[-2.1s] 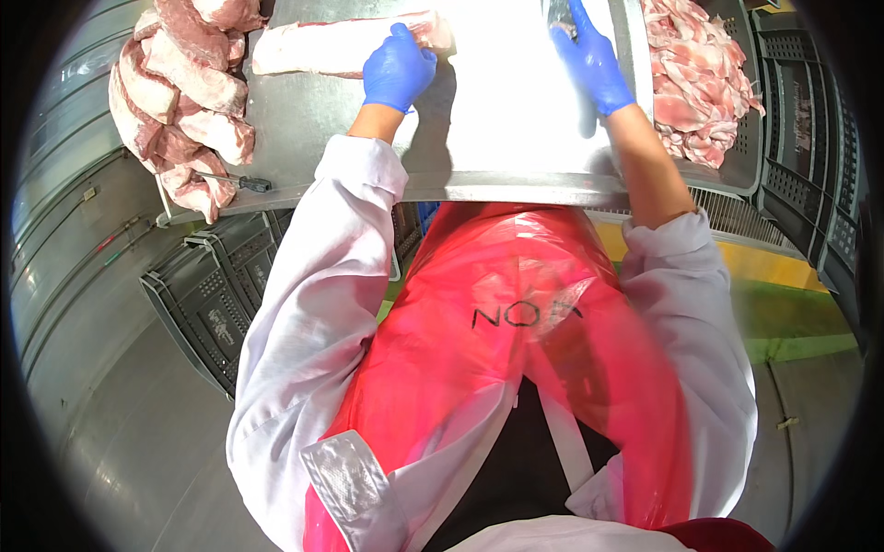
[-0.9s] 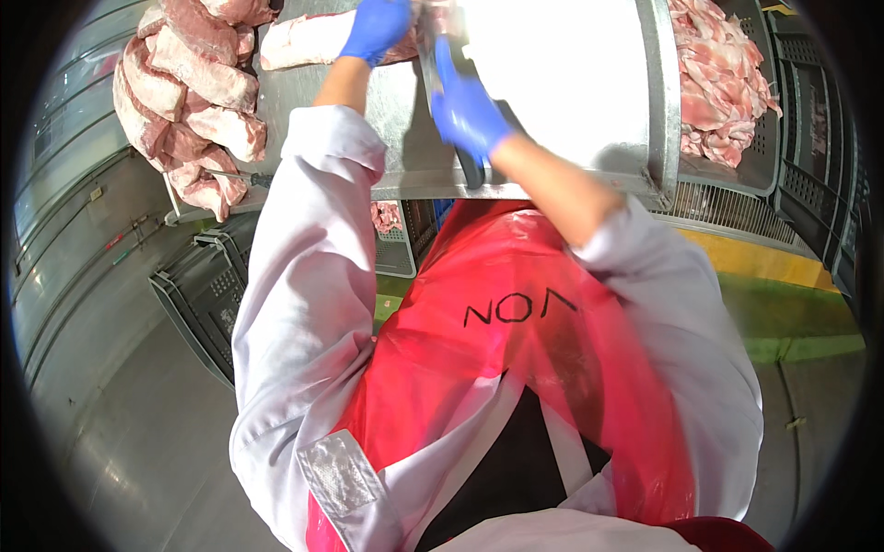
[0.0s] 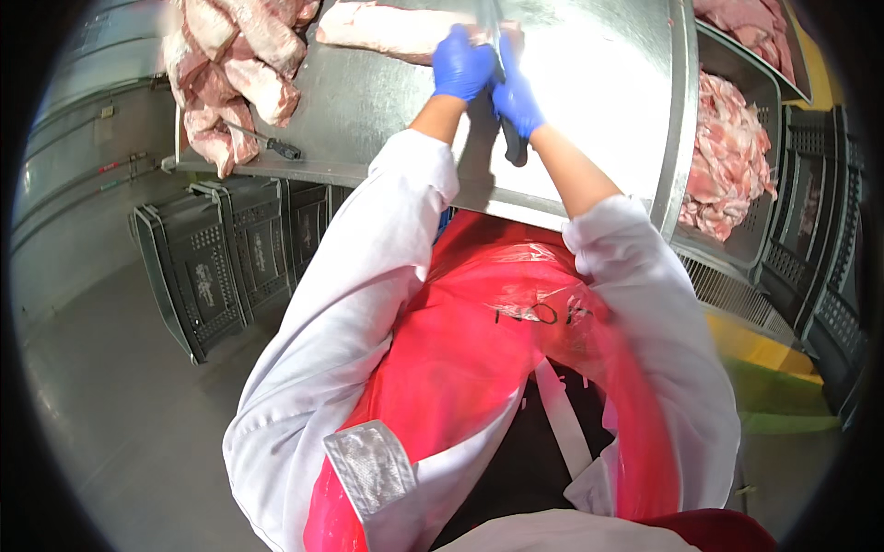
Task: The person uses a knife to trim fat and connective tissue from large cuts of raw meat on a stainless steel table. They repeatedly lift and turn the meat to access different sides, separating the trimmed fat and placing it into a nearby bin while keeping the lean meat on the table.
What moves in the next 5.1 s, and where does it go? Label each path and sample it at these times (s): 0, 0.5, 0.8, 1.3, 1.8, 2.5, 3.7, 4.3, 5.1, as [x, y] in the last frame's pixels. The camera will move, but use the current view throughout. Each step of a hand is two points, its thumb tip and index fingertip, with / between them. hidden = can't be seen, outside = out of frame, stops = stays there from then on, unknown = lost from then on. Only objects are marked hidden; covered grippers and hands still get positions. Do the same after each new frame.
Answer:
black-handled butcher knife: [500, 72] [503, 65] [503, 70] [437, 77] [411, 53] [382, 86] [329, 110] [385, 180] [607, 82]
pork loin: [414, 33] [445, 39] [483, 32] [498, 31] [482, 24] [436, 37] [396, 39] stops
long strip of pork fat: hidden hidden hidden [501, 28] [483, 20] [451, 31] [390, 38] [516, 17] [484, 105]
left hand: [482, 43]/[465, 42] [512, 43]/[505, 38] [523, 43]/[521, 38] [516, 39]/[513, 33] [498, 45]/[495, 34] [464, 29]/[471, 26] outside [293, 6]/outside [580, 121]/[584, 116]
right hand: [492, 88]/[508, 49] [486, 125]/[491, 111] [487, 100]/[497, 89] [428, 86]/[451, 50] [395, 65]/[418, 38] [369, 87]/[388, 56] [323, 123]/[341, 89] [412, 196]/[387, 167] [621, 109]/[617, 65]

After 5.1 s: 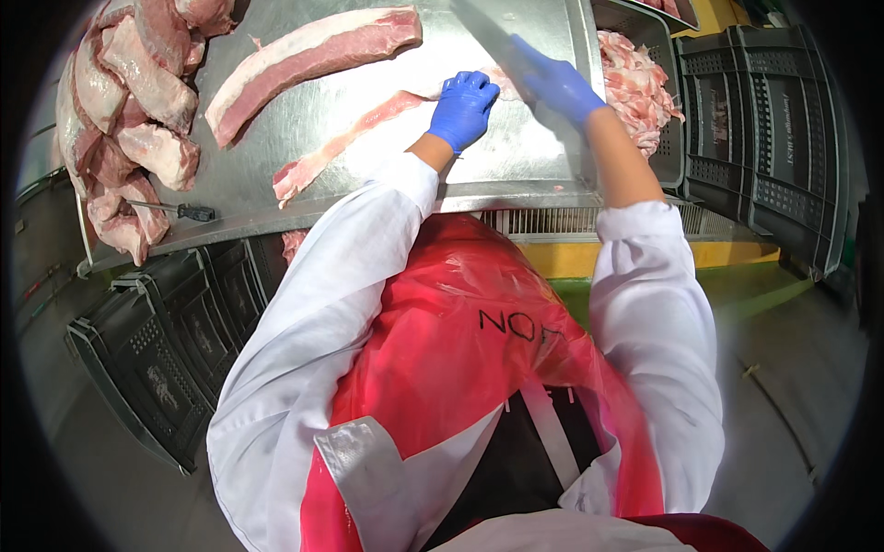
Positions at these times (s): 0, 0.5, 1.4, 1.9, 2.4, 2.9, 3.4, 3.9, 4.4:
black-handled butcher knife: [514, 58] [572, 139] [322, 150] [615, 149] [593, 168] [592, 151] [617, 205] [483, 40] [464, 39]
pork loin: [307, 58] [307, 58] [307, 58] [307, 58] [307, 58] [307, 58] [316, 48] [360, 66] [361, 72]
long strip of pork fat: [387, 110] [383, 101] [402, 120] [401, 118] [401, 118] [402, 111] [677, 111] hidden hidden
small pork scrap: hidden [498, 58] [498, 58] [514, 83] [238, 202] hidden hidden hidden hidden
left hand: [493, 101]/[497, 95] [437, 52]/[439, 44] [277, 159]/[273, 153] [498, 76]/[510, 58] [237, 209]/[229, 209] [450, 98]/[447, 92] [356, 27]/outside [356, 101]/[329, 65] [340, 99]/[326, 66]
right hand: [531, 80]/[521, 41] [609, 164]/[586, 128] [366, 157]/[322, 142] [598, 177]/[623, 141] [583, 191]/[605, 153] [584, 190]/[605, 149] [600, 227]/[634, 200] [482, 50]/[507, 15] [454, 34]/[475, 8]

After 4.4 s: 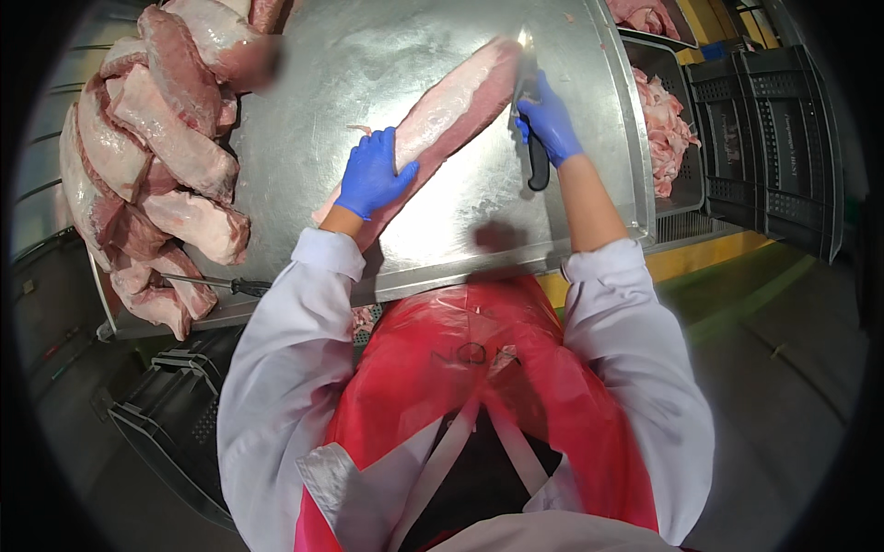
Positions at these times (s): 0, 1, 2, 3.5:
black-handled butcher knife: [528, 99] [548, 65] [573, 116] [504, 136]
pork loin: [428, 134] [446, 126] [421, 124] [410, 155]
left hand: [415, 164]/[392, 129] [489, 50]/[466, 55] [477, 50]/[453, 62] [438, 32]/[429, 36]
right hand: [521, 96]/[532, 66] [535, 76]/[549, 44] [573, 138]/[580, 98] [500, 124]/[483, 90]

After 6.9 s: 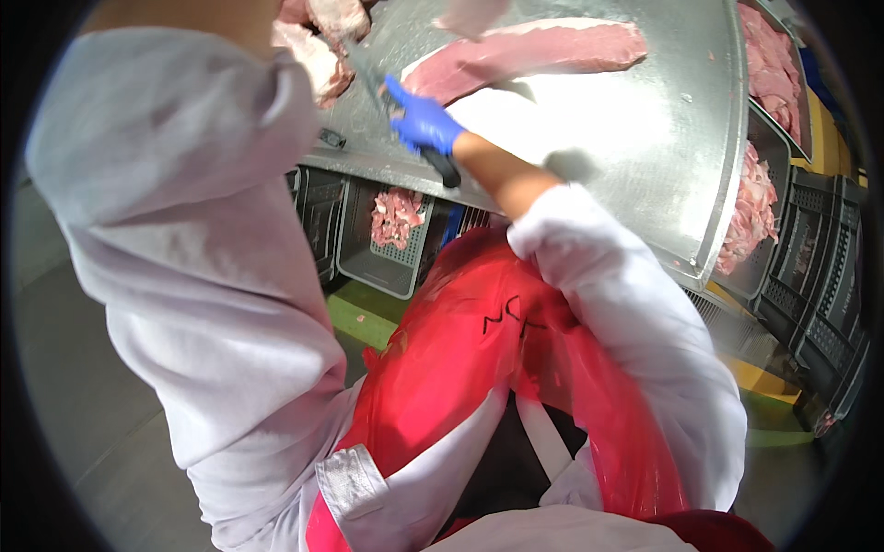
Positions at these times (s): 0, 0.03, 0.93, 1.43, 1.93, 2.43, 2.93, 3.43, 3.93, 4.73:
black-handled butcher knife: [394, 113] [393, 122] [536, 168] [705, 201] [723, 307] [723, 218] [637, 40] [626, 57] [640, 137] [677, 105]
pork loin: [522, 52] [522, 52] [522, 52] [522, 52] [522, 52] [522, 51] [539, 96] [538, 104] [544, 104] [569, 113]
long strip of fat with pink meat: [472, 14] [498, 9] [590, 117] [623, 112] [675, 105] hidden hidden hidden hidden hidden
right hand: [397, 130]/[394, 88] [396, 136]/[391, 92] [574, 190]/[542, 156] [699, 227]/[718, 188] [707, 324]/[736, 308] [705, 240]/[721, 222] [629, 42]/[647, 21] [617, 64]/[631, 40] [633, 158]/[656, 116] [671, 117]/[699, 91]

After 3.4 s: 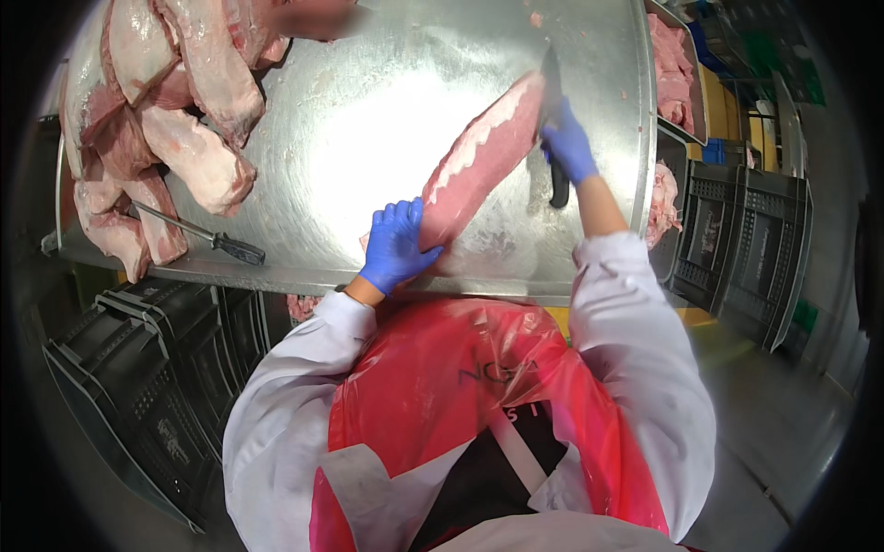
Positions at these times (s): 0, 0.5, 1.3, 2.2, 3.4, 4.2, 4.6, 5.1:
black-handled butcher knife: [552, 117] [576, 212] [600, 162] [557, 174] [568, 148] [544, 165] [588, 210] [544, 185]
pork loin: [463, 172] [471, 176] [486, 169] [472, 162] [453, 163] [462, 166] [443, 173] [440, 176]
thin strip of connective tissue: hidden hidden hidden hidden hidden hidden [479, 112] [475, 129]
left hand: [436, 248]/[417, 202] [472, 181]/[455, 148] [536, 115]/[529, 116] [545, 69]/[537, 71] [510, 98]/[496, 104] [526, 82]/[521, 87] [477, 96]/[475, 86] [487, 108]/[486, 106]
right hand: [545, 126]/[557, 97] [571, 234]/[589, 189] [595, 174]/[621, 145] [559, 186]/[563, 148] [564, 155]/[577, 123] [547, 177]/[539, 138] [591, 222]/[592, 182] [547, 186]/[532, 146]

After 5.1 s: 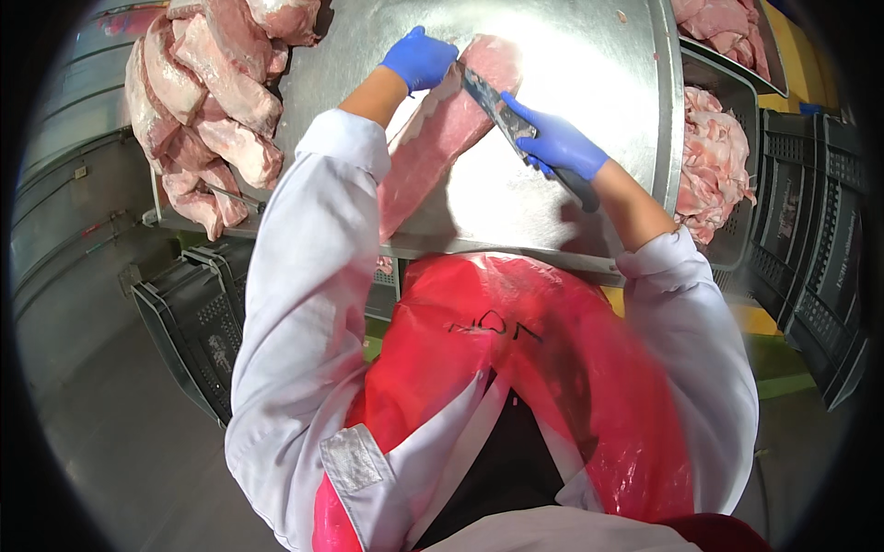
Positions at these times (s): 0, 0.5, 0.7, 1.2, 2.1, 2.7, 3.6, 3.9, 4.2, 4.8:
black-handled butcher knife: [517, 130] [483, 115] [482, 164] [453, 147] [400, 220] [378, 273] [460, 205] [535, 251] [622, 220] [652, 236]
pork loin: [435, 135] [432, 136] [427, 140] [421, 151] [389, 165] [366, 175] [444, 117] [455, 112] [455, 112] [446, 113]
thin strip of connective tissue: [439, 86] [436, 79] [424, 84] [413, 107] hidden hidden hidden hidden hidden hidden
cut half of lean pork loin: hidden hidden hidden hidden hidden hidden [386, 123] [362, 149] outside hidden
left hand: [442, 63]/[450, 60] [440, 40]/[435, 42] [421, 41]/[416, 41] [416, 29]/[419, 26] unknown
right hand: [516, 130]/[499, 90] [466, 100]/[461, 68] [481, 163]/[473, 122] [441, 148]/[444, 105] [404, 234]/[400, 192] [392, 271]/[366, 242] [487, 241]/[467, 197] [551, 275]/[542, 236] [627, 252]/[635, 205] [648, 267]/[668, 227]

